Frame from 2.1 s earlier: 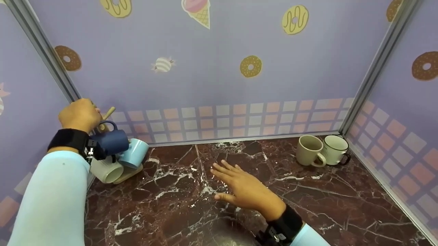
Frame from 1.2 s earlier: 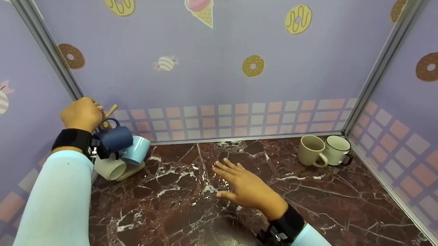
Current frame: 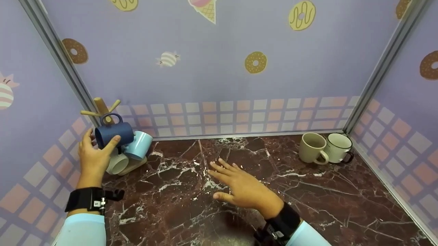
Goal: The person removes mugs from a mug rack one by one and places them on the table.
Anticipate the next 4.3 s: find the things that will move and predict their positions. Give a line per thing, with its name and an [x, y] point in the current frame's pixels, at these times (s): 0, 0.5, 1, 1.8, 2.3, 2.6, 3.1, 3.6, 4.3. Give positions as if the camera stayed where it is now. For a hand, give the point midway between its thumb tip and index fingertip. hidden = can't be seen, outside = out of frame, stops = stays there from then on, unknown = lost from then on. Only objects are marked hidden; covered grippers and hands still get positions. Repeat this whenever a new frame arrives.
dark blue mug: [114, 134] [116, 132] [115, 131] [174, 141] [209, 156] [212, 159] [219, 174] [223, 178] [253, 148]
left hand: [101, 129] [107, 127] [105, 128] [171, 139] [206, 153] [209, 159] [217, 171] [221, 173] [232, 166]
right hand: [207, 180] [206, 181] [207, 179] [224, 161] [233, 152] [232, 151] [226, 163] [231, 172] [264, 150]

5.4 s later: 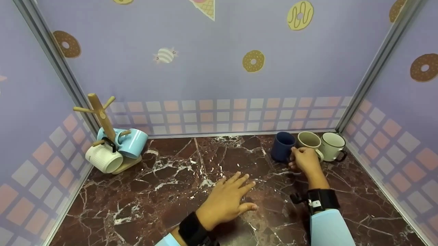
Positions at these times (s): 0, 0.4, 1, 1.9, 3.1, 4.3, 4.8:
left hand: [254, 191] [253, 191] [252, 192] [214, 153] [175, 138] [112, 109] [85, 92]
right hand: [289, 149] [289, 151] [288, 152] [277, 132] [233, 150] [217, 164] [212, 169]

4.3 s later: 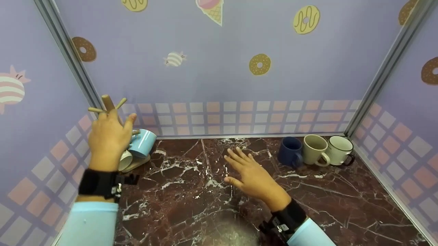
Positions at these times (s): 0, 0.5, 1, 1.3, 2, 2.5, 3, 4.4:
wooden mug rack: [114, 116] [114, 116] [117, 124] [118, 125] [118, 124] [121, 125] [123, 126] [124, 127]
left hand: [124, 109] [100, 94] [111, 99] [113, 96] [112, 97] [111, 100] [114, 98] [135, 154]
right hand: [222, 164] [217, 169] [209, 178] [204, 185] [203, 188] stops

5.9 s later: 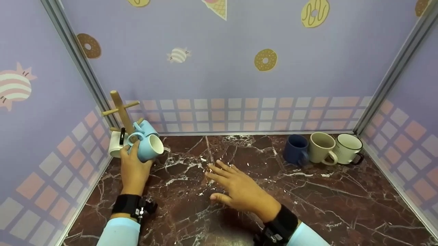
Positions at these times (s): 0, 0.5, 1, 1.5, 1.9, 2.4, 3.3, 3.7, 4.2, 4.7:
light blue mug with white interior: [149, 147] [167, 139] [208, 133] [230, 145] [237, 152] [237, 152] [231, 153] [230, 161] [226, 166] [229, 161]
left hand: [143, 147] [164, 140] [205, 134] [226, 148] [232, 155] [234, 154] [232, 154] [230, 161] [226, 166] [224, 159]
right hand: [205, 181] [215, 168] [231, 153] [242, 142] [239, 147] [241, 145] [246, 140] [245, 143] [242, 157] [247, 157]

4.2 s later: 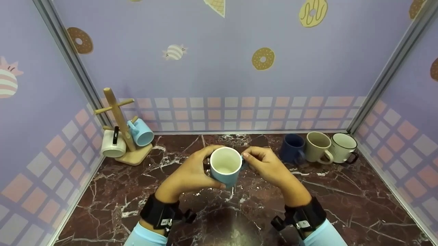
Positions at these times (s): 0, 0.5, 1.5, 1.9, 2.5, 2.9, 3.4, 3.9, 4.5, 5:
light blue mug with white interior: [226, 167] [229, 162] [265, 141] [268, 145] [269, 148] stops
left hand: [224, 166] [222, 159] [248, 171] [254, 179] [255, 183] unknown
right hand: [240, 156] [245, 156] [274, 145] [274, 148] [275, 150] [275, 152] [273, 156] [274, 155] [277, 153] [281, 145]

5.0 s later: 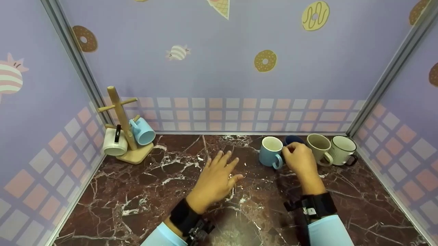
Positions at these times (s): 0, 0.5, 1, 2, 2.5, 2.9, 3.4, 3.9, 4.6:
left hand: [238, 164] [210, 143] [187, 134] [154, 128] unknown
right hand: [282, 146] [266, 137] [241, 147] [219, 168] [218, 169] stops

